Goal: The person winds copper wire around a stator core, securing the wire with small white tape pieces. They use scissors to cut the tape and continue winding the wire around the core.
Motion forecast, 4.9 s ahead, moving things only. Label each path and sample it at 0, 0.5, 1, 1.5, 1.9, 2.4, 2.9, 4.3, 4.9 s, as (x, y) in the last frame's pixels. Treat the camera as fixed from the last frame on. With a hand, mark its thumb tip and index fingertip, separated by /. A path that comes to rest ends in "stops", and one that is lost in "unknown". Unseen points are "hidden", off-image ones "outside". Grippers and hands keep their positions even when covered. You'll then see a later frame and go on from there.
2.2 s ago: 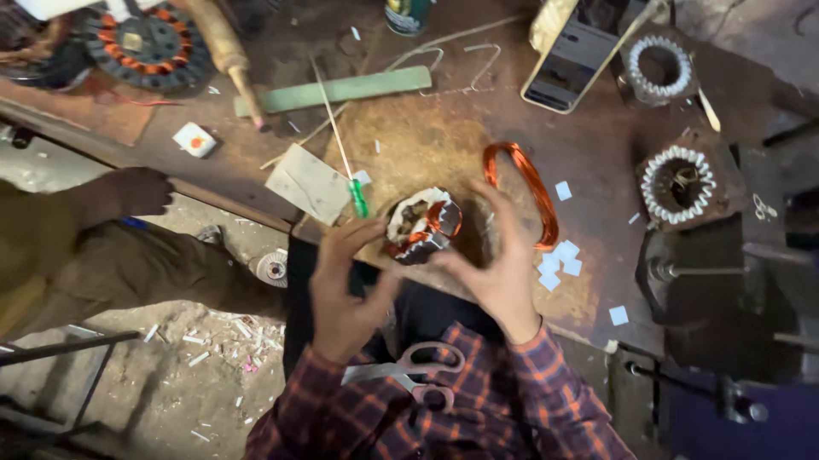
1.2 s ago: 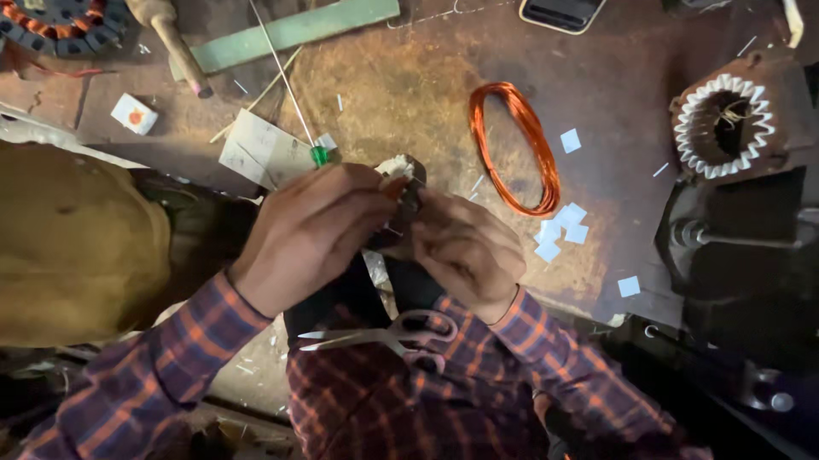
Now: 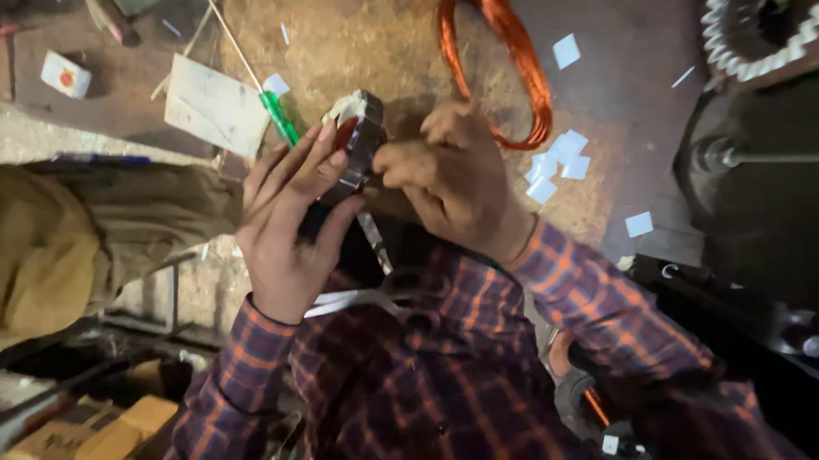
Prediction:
pink-handled scissors: (380, 299) (380, 299) (380, 299) (363, 312) (344, 314) (344, 304) (335, 316) (356, 301) (349, 301)
small white tape piece: hidden hidden (496, 244) (313, 265) (255, 280) (238, 304) (255, 291) (264, 289) (288, 279)
left hand: (361, 199)/(338, 155) (352, 233)/(323, 186) (430, 304)/(424, 279) (302, 278)/(304, 270) (252, 290)/(261, 277) (229, 317)/(249, 298) (250, 299)/(265, 291) (264, 299)/(266, 292) (273, 291)/(287, 279)
right hand: (398, 171)/(401, 176) (413, 223)/(425, 208) (503, 264)/(505, 255) (408, 324)/(380, 294) (381, 318)/(359, 296) (350, 354)/(353, 323) (330, 370)/(339, 325) (355, 355)/(376, 309) (348, 353)/(368, 302)

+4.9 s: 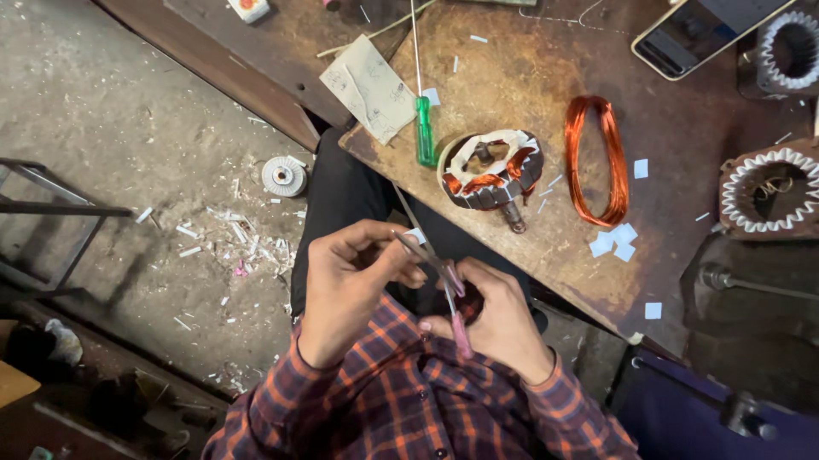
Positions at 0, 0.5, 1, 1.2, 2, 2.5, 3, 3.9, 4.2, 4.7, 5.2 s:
pink-handled scissors: (447, 281) (443, 286) (445, 288) (442, 286) (443, 289) (443, 291) (453, 288) (455, 351) stops
small white tape piece: (416, 236) (409, 242) (416, 242) (419, 245) (421, 245) (422, 252) (413, 242) (485, 299) (499, 301) (541, 239) (517, 223)
left hand: (401, 240)/(411, 237) (405, 247)/(407, 245) (404, 247)/(410, 246) (409, 250)/(413, 251) (415, 251)/(416, 252) (418, 258)/(420, 260) (409, 246)/(413, 246) (479, 297)/(476, 294) (498, 308)/(497, 285) (498, 227)/(491, 206) (511, 217)/(518, 184)
right hand: (419, 329)/(452, 291) (433, 323)/(462, 314) (420, 337)/(451, 304) (422, 329)/(452, 310) (417, 339)/(443, 307) (418, 341)/(440, 306) (429, 338)/(435, 302) (497, 303)/(499, 274) (499, 299)/(502, 285) (538, 252)/(549, 243) (523, 230)/(533, 221)

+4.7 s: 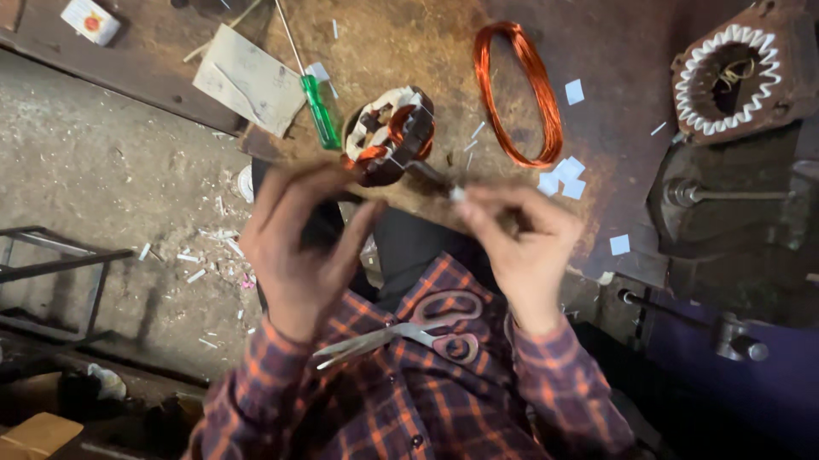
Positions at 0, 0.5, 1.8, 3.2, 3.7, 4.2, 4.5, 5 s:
small white tape piece: (457, 194) (415, 188) (423, 164) (419, 163) (409, 165) (410, 167) (407, 170) (410, 175)
left hand: (381, 204)/(359, 186) (400, 185)/(389, 149) (402, 180)/(391, 140) (398, 180)/(394, 145) (391, 186)/(387, 145) (390, 189)/(377, 133) (388, 190)/(377, 131) (392, 195)/(384, 141)
right hand: (458, 209)/(466, 197) (426, 193)/(430, 181) (428, 170)/(436, 163) (432, 172)/(440, 166) (416, 169)/(426, 162) (417, 176)/(425, 168) (416, 175)/(421, 168) (419, 176)/(433, 159)

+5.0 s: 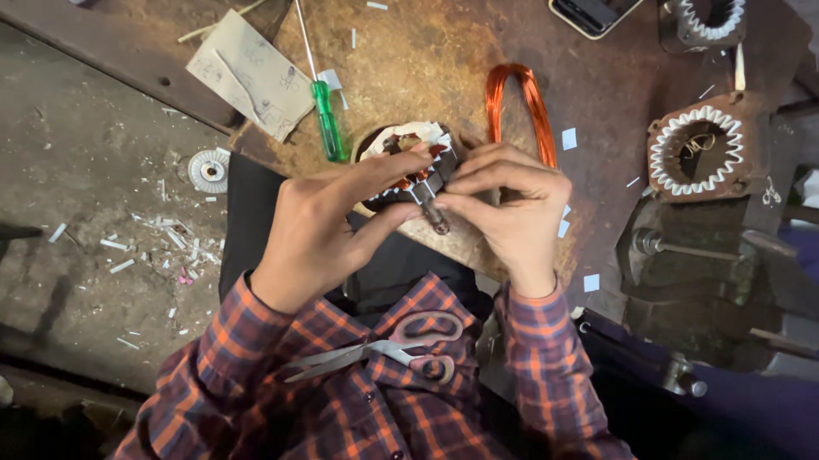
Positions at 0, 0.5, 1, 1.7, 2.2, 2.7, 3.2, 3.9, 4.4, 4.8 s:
stator core with copper windings and shaft: (407, 164) (411, 160) (413, 153) (410, 165) (418, 160) (422, 159) (449, 146) (439, 152) (433, 150) (422, 149)
left hand: (416, 212)/(421, 158) (419, 218)/(415, 153) (417, 202)/(419, 151) (420, 211)/(415, 156) (423, 208)/(420, 157) (436, 212)/(430, 139) (443, 180)/(439, 127) (451, 196)/(456, 115) (422, 189)/(439, 119) (418, 191)/(436, 120)
right hand: (438, 194)/(455, 180) (435, 195)/(456, 184) (425, 186)/(457, 153) (430, 199)/(442, 144) (432, 201)/(448, 145) (442, 194)/(452, 133) (443, 185)/(460, 136) (441, 180)/(463, 127) (441, 173)/(459, 121) (434, 176)/(456, 127)

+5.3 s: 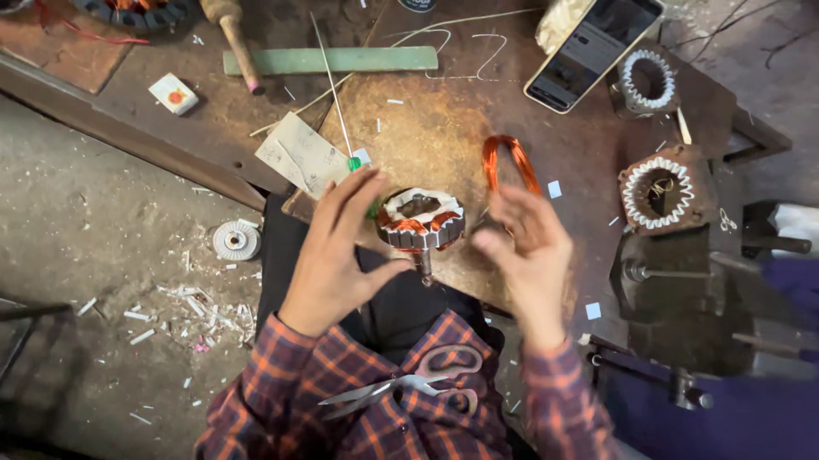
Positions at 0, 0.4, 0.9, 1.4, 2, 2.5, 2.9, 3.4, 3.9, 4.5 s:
stator core with copper windings and shaft: (421, 221) (422, 231) (418, 214) (425, 206) (447, 223) (455, 223) (459, 218) (424, 218) stops
copper wire coil: (512, 172) (512, 172) (512, 172) (512, 172) (512, 172) (512, 172) (512, 172) (512, 172) (512, 172) (531, 186)
left hand: (410, 269)/(387, 181) (403, 261)/(388, 182) (403, 255)/(384, 184) (386, 307)/(404, 268) (478, 436)/(502, 411) outside/(547, 458) outside (489, 405)/(484, 384) (504, 326)/(501, 221) (469, 349)/(479, 320)
right hand: (462, 239)/(493, 192) (391, 262)/(446, 197) (395, 265)/(453, 181) (410, 260)/(454, 167) (421, 271)/(475, 184) (430, 266)/(487, 185) (434, 264)/(492, 185) (524, 258)/(530, 250) (559, 229)/(549, 223) (559, 192)/(561, 192)

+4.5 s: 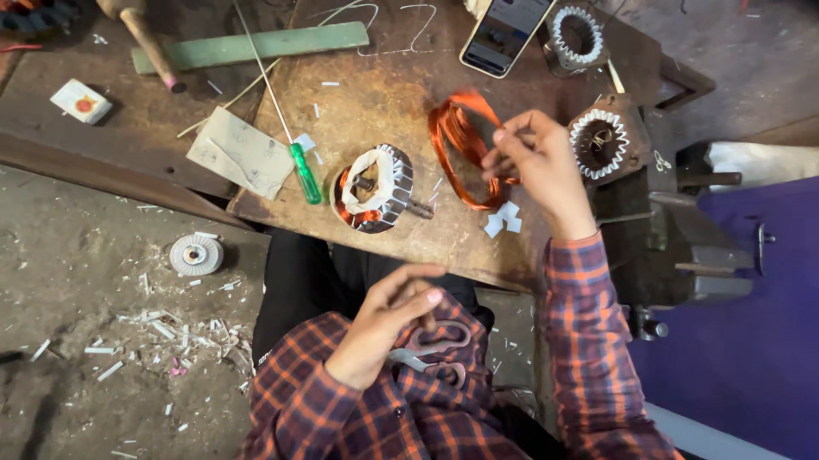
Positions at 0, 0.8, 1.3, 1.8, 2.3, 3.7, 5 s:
copper wire coil: (476, 138) (550, 230) (559, 223) (567, 290) hidden (374, 237) (413, 187)
left hand: (438, 297)/(445, 270) (506, 300)/(529, 263) (548, 324)/(555, 285) (524, 266)/(513, 297) (428, 324)/(444, 345) (359, 198)/(365, 191) (359, 177)/(366, 209)
right hand: (499, 135)/(501, 135) (554, 253)/(583, 259) (571, 262)/(591, 271) (558, 330)/(579, 314) (425, 388)/(404, 330) (404, 214)/(404, 202) (474, 200)/(458, 188)

